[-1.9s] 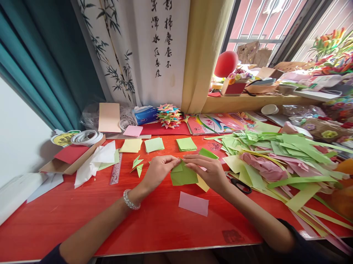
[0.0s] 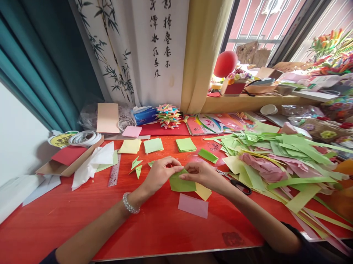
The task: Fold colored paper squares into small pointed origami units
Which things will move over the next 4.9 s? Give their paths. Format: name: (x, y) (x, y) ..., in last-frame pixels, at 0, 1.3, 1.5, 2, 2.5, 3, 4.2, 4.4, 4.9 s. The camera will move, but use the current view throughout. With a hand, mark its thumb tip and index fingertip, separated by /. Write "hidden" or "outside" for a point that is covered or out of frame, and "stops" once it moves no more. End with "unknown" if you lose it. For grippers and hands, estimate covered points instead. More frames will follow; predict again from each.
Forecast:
green origami paper: (182, 181) (188, 152) (187, 157) (188, 158) (188, 163) (186, 167) (181, 175) (185, 172) (186, 170)
left hand: (183, 167)/(183, 170) (178, 157)/(178, 159) (181, 159)/(182, 160) (180, 157)/(182, 163) (176, 153)/(184, 167) (180, 158)/(182, 166) (182, 162)/(180, 161) (183, 162)/(181, 158) (181, 163)/(182, 164)
right hand: (181, 176)/(186, 178) (194, 153)/(186, 156) (191, 156)/(185, 160) (192, 155)/(190, 166) (195, 155)/(188, 157) (190, 161)/(183, 152) (183, 168)/(179, 162) (188, 160)/(185, 162) (189, 159)/(185, 164)

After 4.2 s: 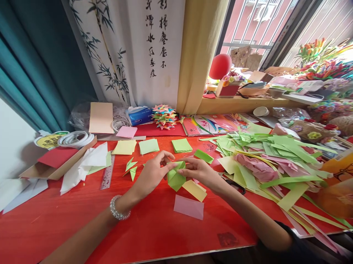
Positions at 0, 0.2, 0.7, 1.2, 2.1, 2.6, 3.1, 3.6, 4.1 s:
green origami paper: (176, 177) (181, 173) (182, 171) (181, 177) (180, 175) (177, 177) (179, 176) (177, 167) (182, 170)
left hand: (178, 163)/(176, 162) (178, 163)/(177, 159) (177, 164)/(178, 166) (177, 166)/(178, 167) (178, 165)/(178, 167) (176, 162)/(176, 166) (178, 163)/(177, 165) (172, 156)/(170, 159) (176, 160)/(177, 163)
right hand: (179, 170)/(175, 163) (184, 162)/(181, 163) (185, 160)/(181, 166) (180, 167)/(182, 174) (181, 165)/(185, 173) (181, 166)/(181, 175) (182, 165)/(182, 173) (185, 162)/(183, 165) (187, 161)/(182, 157)

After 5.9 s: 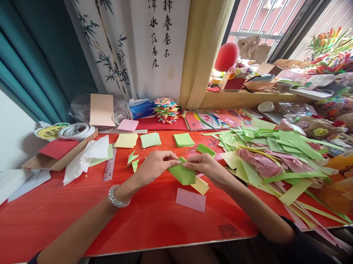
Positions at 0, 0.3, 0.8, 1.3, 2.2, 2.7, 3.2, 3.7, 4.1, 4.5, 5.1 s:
green origami paper: (183, 172) (183, 173) (180, 174) (179, 148) (184, 157) (184, 156) (183, 158) (182, 160) (183, 162) (183, 165) (182, 160)
left hand: (180, 162)/(180, 164) (182, 162)/(182, 163) (179, 158)/(179, 163) (168, 145)/(167, 149) (186, 163)/(185, 160) (183, 158)/(185, 157) (180, 156)/(178, 162) (178, 155)/(180, 151) (178, 155)/(180, 149) (177, 151)/(183, 153) (178, 154)/(178, 156)
right hand: (183, 164)/(182, 169) (182, 165)/(183, 171) (180, 166)/(184, 175) (180, 162)/(177, 159) (187, 155)/(186, 160) (185, 157)/(184, 160) (186, 156)/(186, 158) (188, 153)/(181, 149) (188, 154)/(183, 151) (188, 155)/(185, 157) (184, 156)/(179, 159)

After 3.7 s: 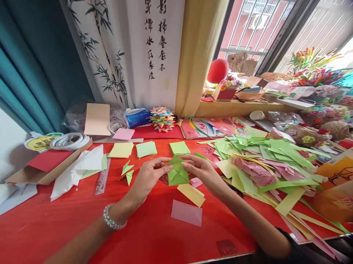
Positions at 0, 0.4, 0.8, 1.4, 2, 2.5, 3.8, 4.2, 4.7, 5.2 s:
green origami paper: (178, 172) (178, 173) (178, 176) (177, 171) (176, 182) (179, 171) (173, 172) (172, 182) (173, 178) (174, 175)
left hand: (173, 166)/(175, 161) (173, 166)/(176, 159) (172, 162)/(178, 163) (173, 165)/(173, 167) (175, 168)/(173, 175) (178, 173)/(178, 169) (174, 167)/(173, 156) (175, 169)/(176, 172) (174, 167)/(173, 173) (175, 167)/(173, 174)
right hand: (183, 165)/(177, 160) (183, 165)/(178, 161) (183, 166)/(180, 168) (179, 167)/(174, 170) (174, 177)/(185, 184) (180, 167)/(182, 175) (174, 182)/(176, 174) (171, 177)/(175, 183) (178, 167)/(181, 173) (179, 168)/(182, 174)

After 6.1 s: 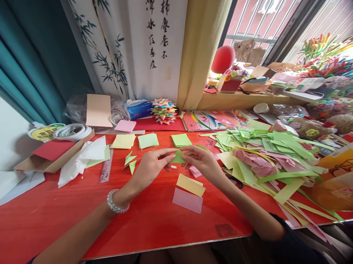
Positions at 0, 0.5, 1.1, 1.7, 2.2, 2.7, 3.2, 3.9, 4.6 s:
left hand: (176, 156)/(178, 150) (175, 160)/(183, 157) (179, 155)/(179, 156) (180, 157)/(179, 156) (181, 160)/(180, 163) (179, 160)/(181, 160) (178, 160)/(179, 161) (177, 159)/(178, 165) (181, 162)/(179, 165)
right hand: (184, 157)/(180, 150) (187, 155)/(183, 153) (186, 156)/(183, 156) (184, 156)/(180, 157) (182, 158)/(183, 158) (181, 158)/(181, 163) (181, 160)/(180, 162) (178, 160)/(179, 169) (183, 156)/(187, 164)

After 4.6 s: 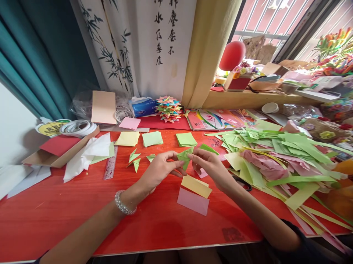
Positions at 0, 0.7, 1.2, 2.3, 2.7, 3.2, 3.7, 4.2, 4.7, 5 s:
green origami paper: (185, 157) (184, 163) (183, 160) (183, 158) (184, 160) (183, 168) (185, 171) (176, 164) (170, 159) (168, 163)
left hand: (188, 161)/(185, 164) (183, 157)/(186, 150) (188, 167)/(192, 153) (180, 154)/(180, 160) (182, 155)/(180, 161) (185, 160)/(182, 166) (189, 165)/(183, 169) (189, 166)/(181, 168) (171, 154)/(174, 155) (166, 146)/(167, 145)
right hand: (190, 155)/(193, 164) (184, 165)/(181, 172) (186, 164)/(182, 173) (181, 168)/(182, 171) (183, 167)/(185, 173) (183, 173)/(190, 179) (183, 174)/(189, 180) (183, 173)/(189, 180) (207, 150)/(209, 144) (209, 147)/(210, 142)

